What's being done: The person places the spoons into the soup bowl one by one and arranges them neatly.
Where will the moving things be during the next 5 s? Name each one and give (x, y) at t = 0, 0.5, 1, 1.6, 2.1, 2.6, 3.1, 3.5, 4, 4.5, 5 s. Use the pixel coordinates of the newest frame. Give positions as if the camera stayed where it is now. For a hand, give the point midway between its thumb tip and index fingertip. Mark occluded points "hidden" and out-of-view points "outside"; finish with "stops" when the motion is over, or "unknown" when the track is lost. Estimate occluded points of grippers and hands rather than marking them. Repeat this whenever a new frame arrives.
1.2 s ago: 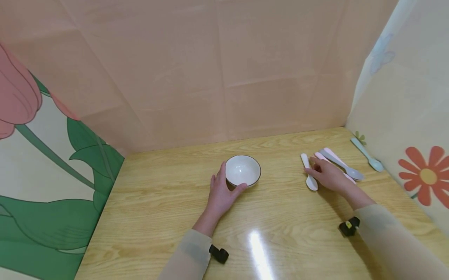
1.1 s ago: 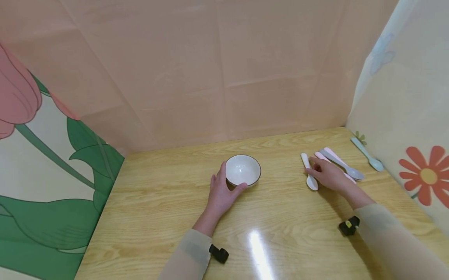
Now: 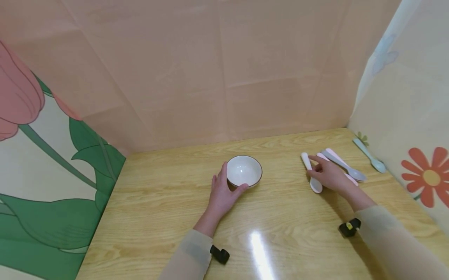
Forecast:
white plastic spoon: (311, 172) (302, 168) (290, 163) (273, 157) (260, 154) (247, 157) (240, 162) (238, 165) stops
right hand: (316, 164) (307, 160) (297, 154) (279, 147) (267, 144) (254, 147) (246, 153) (243, 157) (242, 159) (242, 161) (245, 158)

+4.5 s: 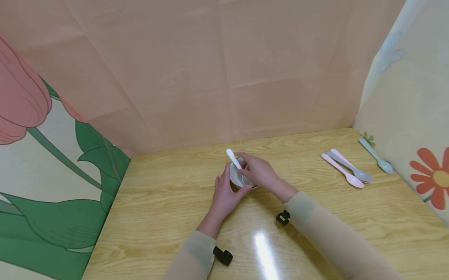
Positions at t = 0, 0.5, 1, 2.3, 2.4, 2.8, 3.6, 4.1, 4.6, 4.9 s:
right hand: (245, 162) (247, 159) (259, 154) (316, 152) (320, 153) (334, 154) (350, 159) (352, 162) (350, 163) (347, 165)

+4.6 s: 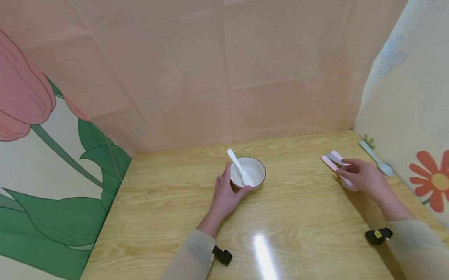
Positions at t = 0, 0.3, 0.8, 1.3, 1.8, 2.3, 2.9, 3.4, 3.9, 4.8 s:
pink plastic spoon: (339, 173) (337, 174) (333, 174) (332, 174) (330, 173) (324, 168) (316, 164) (305, 161) (293, 157) (265, 153)
right hand: (348, 165) (346, 167) (341, 167) (340, 167) (337, 165) (332, 162) (322, 157) (311, 154) (299, 150) (271, 146)

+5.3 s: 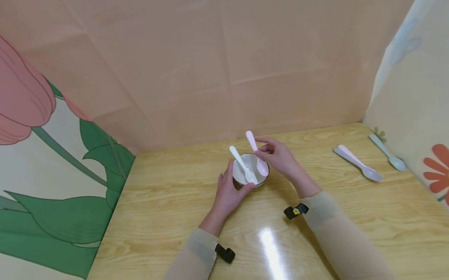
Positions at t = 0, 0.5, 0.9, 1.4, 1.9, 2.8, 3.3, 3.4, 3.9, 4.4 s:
pink plastic spoon: (257, 153) (252, 157) (249, 160) (247, 162) stops
right hand: (263, 146) (259, 150) (256, 153) (254, 155) (254, 157) (257, 155) (266, 151) (269, 151) (286, 149) (300, 144)

